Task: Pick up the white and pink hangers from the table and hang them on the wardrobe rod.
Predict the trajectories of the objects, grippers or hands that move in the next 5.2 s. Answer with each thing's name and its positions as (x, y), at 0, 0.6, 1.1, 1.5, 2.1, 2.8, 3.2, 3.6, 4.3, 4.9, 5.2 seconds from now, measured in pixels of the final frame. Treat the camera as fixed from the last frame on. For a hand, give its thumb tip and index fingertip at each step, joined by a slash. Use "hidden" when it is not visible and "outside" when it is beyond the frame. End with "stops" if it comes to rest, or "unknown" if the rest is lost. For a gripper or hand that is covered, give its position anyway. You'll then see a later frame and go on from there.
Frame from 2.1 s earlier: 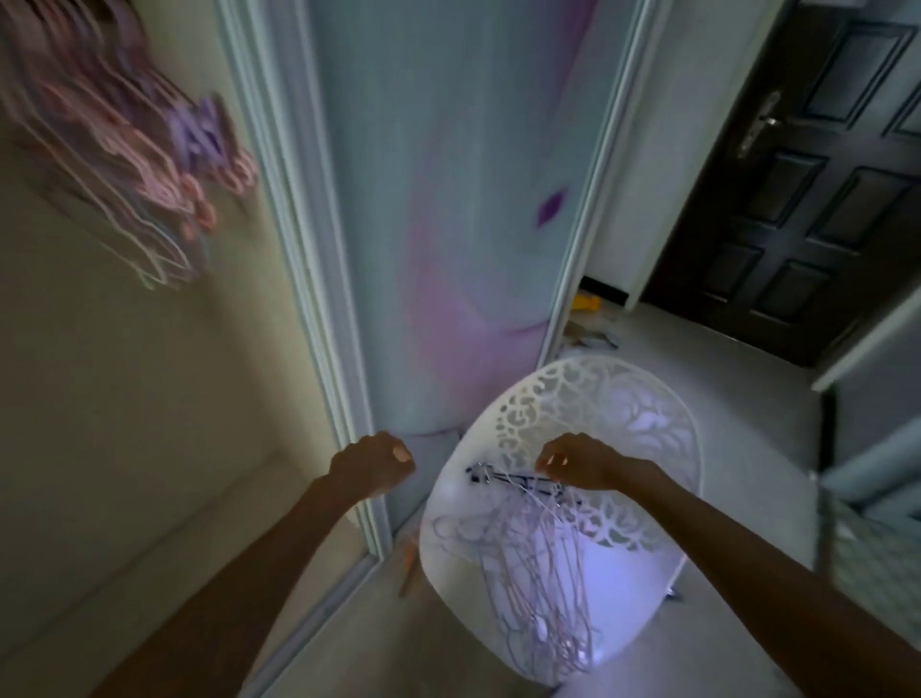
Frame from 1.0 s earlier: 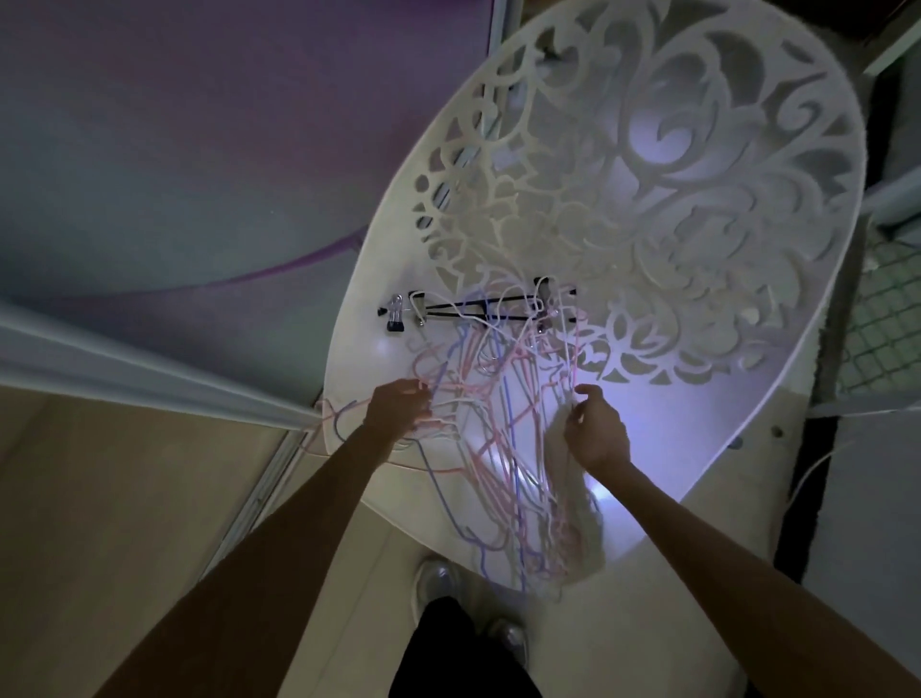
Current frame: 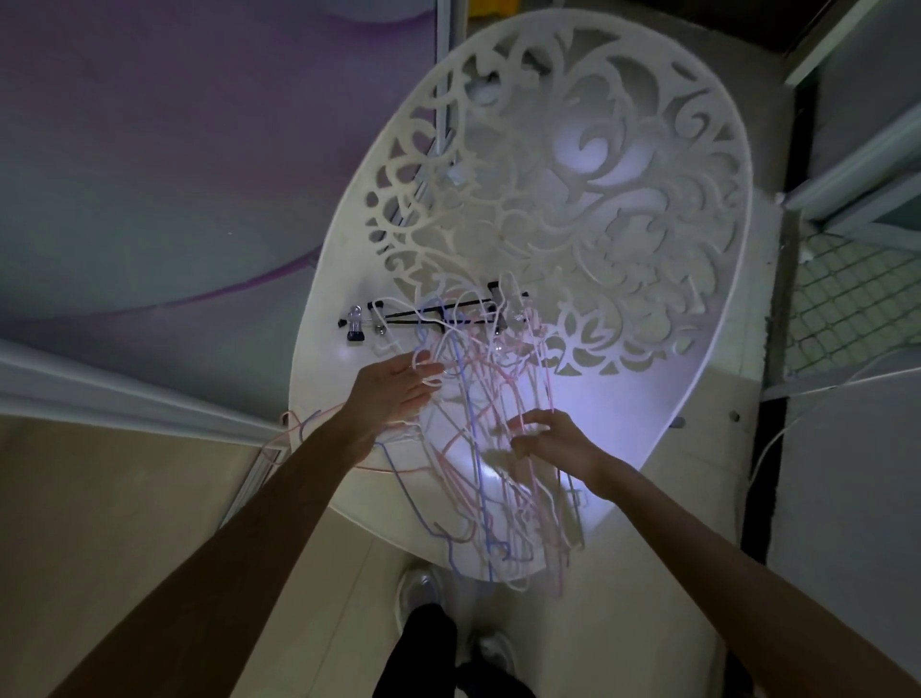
pink wire hanger: (538, 439) (647, 518) hidden hidden hidden hidden hidden hidden hidden hidden hidden
white wire hanger: (468, 432) (483, 592) hidden hidden hidden hidden hidden hidden hidden hidden hidden
left hand: (425, 374)/(437, 361) (362, 442)/(401, 436) unknown
right hand: (504, 448)/(507, 436) (584, 554)/(567, 484) unknown

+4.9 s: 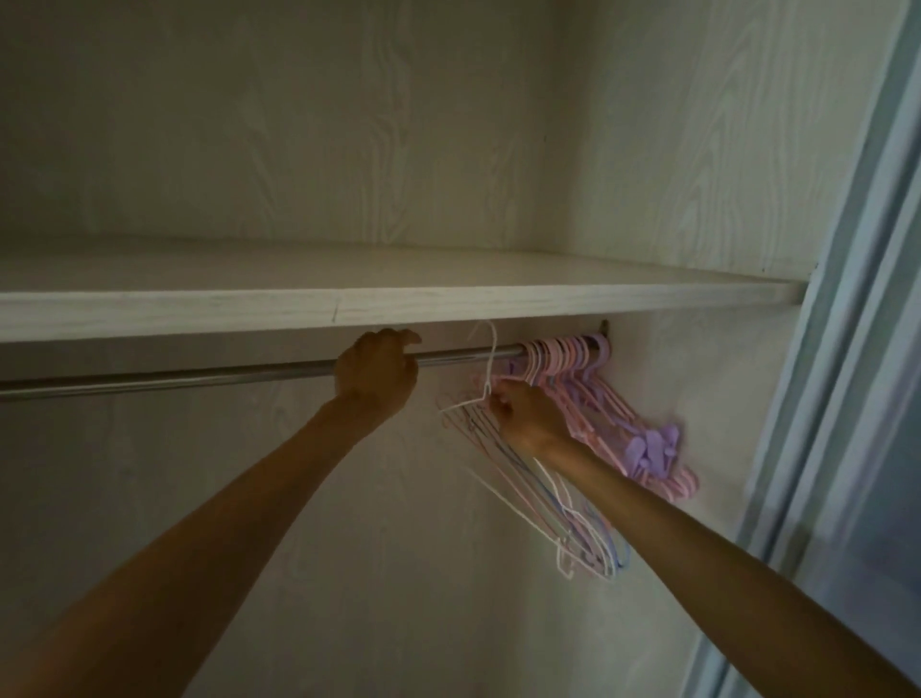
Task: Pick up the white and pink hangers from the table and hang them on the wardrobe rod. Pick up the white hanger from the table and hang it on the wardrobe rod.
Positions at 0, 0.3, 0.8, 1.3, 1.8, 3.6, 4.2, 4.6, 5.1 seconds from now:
white wire hanger: (515, 475) (510, 483) (486, 468) (523, 470) (525, 475) hidden hidden hidden hidden
left hand: (410, 352)/(417, 336) (393, 384)/(410, 336) (401, 400)/(409, 336) (409, 406)/(410, 337) (408, 406)/(403, 340) outside outside outside outside
right hand: (491, 393)/(491, 404) (486, 411)/(490, 414) (474, 373)/(470, 334) (515, 380)/(512, 341) (535, 389)/(528, 342) outside outside outside outside

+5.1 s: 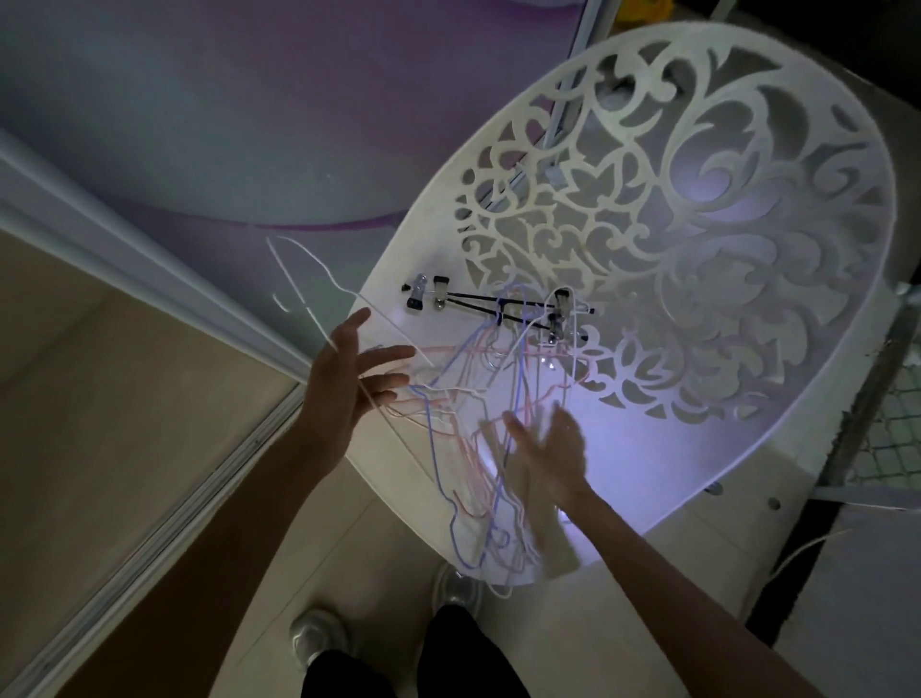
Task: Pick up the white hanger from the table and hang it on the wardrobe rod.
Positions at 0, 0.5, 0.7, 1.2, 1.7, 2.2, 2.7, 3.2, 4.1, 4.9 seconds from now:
white wire hanger: (554, 417) (553, 414) (565, 411) (571, 413) (583, 403) (574, 353) (644, 325) (633, 334) (644, 339) (681, 337)
white wire hanger: (391, 389) (407, 431) (428, 419) (432, 416) (409, 401) (414, 413) (391, 420) (410, 434) (452, 411) (428, 437)
left hand: (355, 322)/(376, 309) (386, 408)/(397, 391) (428, 376)/(413, 357) (438, 375)/(419, 345) (419, 387)/(432, 363) (402, 403)/(419, 389) (440, 368)/(435, 359) (457, 386)/(441, 386) (486, 344)/(462, 347) (465, 364)/(445, 364)
right hand: (491, 408)/(547, 405) (496, 444)/(582, 401) (507, 442)/(591, 393) (510, 448)/(594, 400) (524, 452)/(609, 393) (540, 422)/(604, 328) (609, 389)/(628, 274) (633, 394)/(649, 292) (637, 406)/(671, 309) (679, 422)/(714, 301)

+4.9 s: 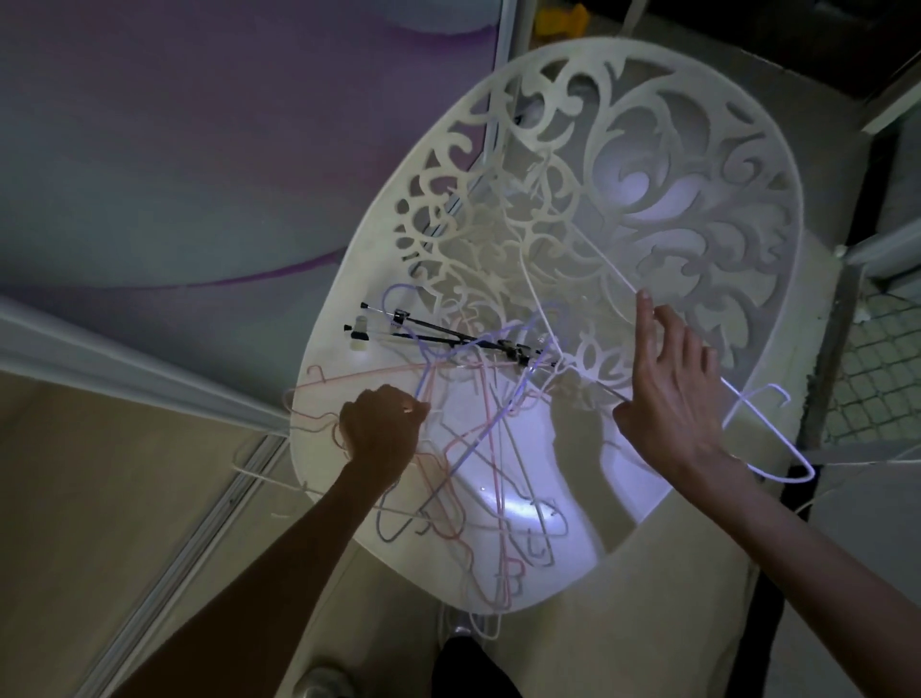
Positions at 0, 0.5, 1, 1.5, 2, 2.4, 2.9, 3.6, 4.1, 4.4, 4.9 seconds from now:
white wire hanger: (626, 338) (612, 356) (604, 362) (591, 402) (633, 406) (506, 342) (450, 340) (478, 282) (540, 310) (569, 385) (595, 466)
white wire hanger: (396, 475) (427, 516) (423, 511) (408, 493) (398, 490) (401, 501) (387, 494) (418, 469) (425, 478) (419, 518) (454, 539)
left hand: (423, 395)/(405, 397) (439, 441)/(416, 454) (453, 446)/(420, 450) (452, 441)/(448, 440) (432, 428)/(417, 431) (437, 428)/(423, 431) (434, 426)/(415, 436) (470, 390)/(454, 395) (442, 400)/(424, 417) (438, 429)/(430, 447) (451, 449)/(450, 469)
right hand: (639, 422)/(651, 300) (628, 431)/(646, 319) (620, 428)/(623, 318) (606, 485)/(612, 376) (633, 462)/(636, 379) (523, 421)/(511, 386) (466, 402)/(477, 333) (482, 328)/(497, 297) (541, 319)/(522, 339) (565, 409)/(558, 406) (559, 469)/(541, 462)

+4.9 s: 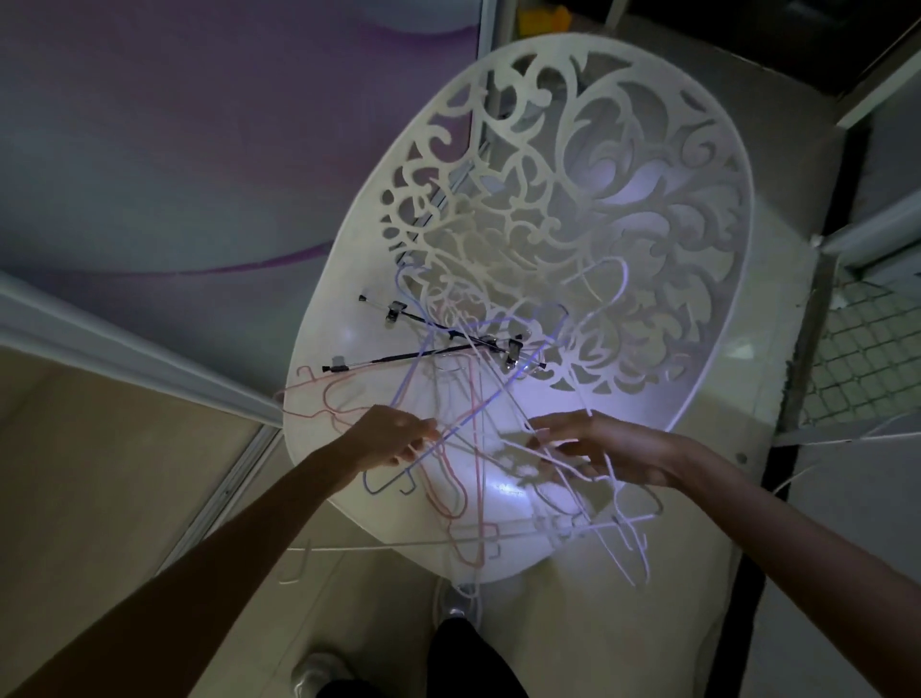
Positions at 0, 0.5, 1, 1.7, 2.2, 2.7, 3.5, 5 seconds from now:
white wire hanger: (568, 432) (584, 367) (509, 425) (504, 388) (532, 366) (586, 380) (390, 687) hidden
white wire hanger: (439, 504) (459, 516) (448, 520) (442, 467) (453, 445) (463, 425) outside hidden
left hand: (435, 422)/(434, 439) (449, 443)/(459, 442) (453, 451)/(464, 454) (467, 367)/(461, 365) (434, 348)/(442, 357) (432, 356)/(433, 349) (82, 623)/(166, 544) unknown
right hand: (535, 434)/(520, 431) (594, 345)/(569, 332) (474, 448)/(484, 461) (477, 391)/(481, 398) (485, 362)/(492, 377) (517, 333)/(528, 357) (165, 553)/(172, 668) unknown

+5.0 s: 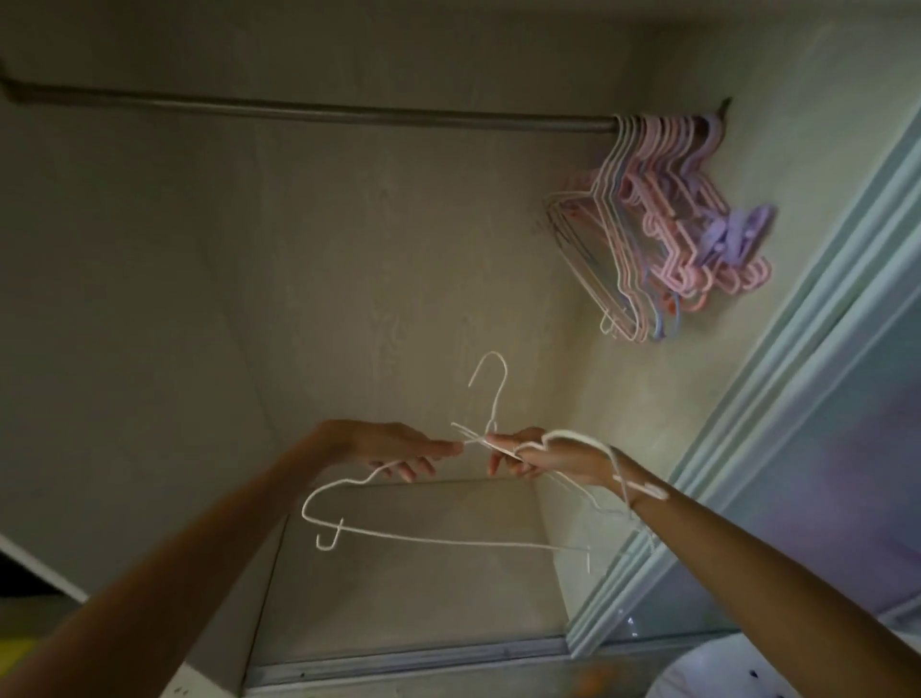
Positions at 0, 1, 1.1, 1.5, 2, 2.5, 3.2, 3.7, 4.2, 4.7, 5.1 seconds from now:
white wire hanger: (561, 463) (518, 428) (504, 428) (490, 389) (543, 261) (542, 249) (583, 248) (574, 227) (565, 227) stops
white wire hanger: (453, 504) (315, 423) (274, 404) (346, 352) (404, 284) (417, 267) (411, 269) (401, 278) (483, 324) (415, 342) (444, 336)
left hand: (464, 448)/(448, 464) (309, 390)/(298, 401) (308, 377)/(284, 387) (372, 317)/(377, 319) (433, 235)/(447, 239) (414, 216)/(428, 229) (420, 230)/(433, 238) (429, 235)/(441, 242) (486, 281)/(485, 294) (480, 197)/(475, 220) (468, 174)/(449, 178)
right hand: (484, 433)/(486, 470) (546, 381)/(547, 400) (539, 366)/(541, 386) (493, 329)/(496, 338) (549, 195)/(535, 216) (528, 181)/(536, 211) (580, 165)/(596, 118) (551, 163)/(568, 135) (460, 248)/(451, 265) (452, 282)/(446, 313) (443, 251)/(474, 255)

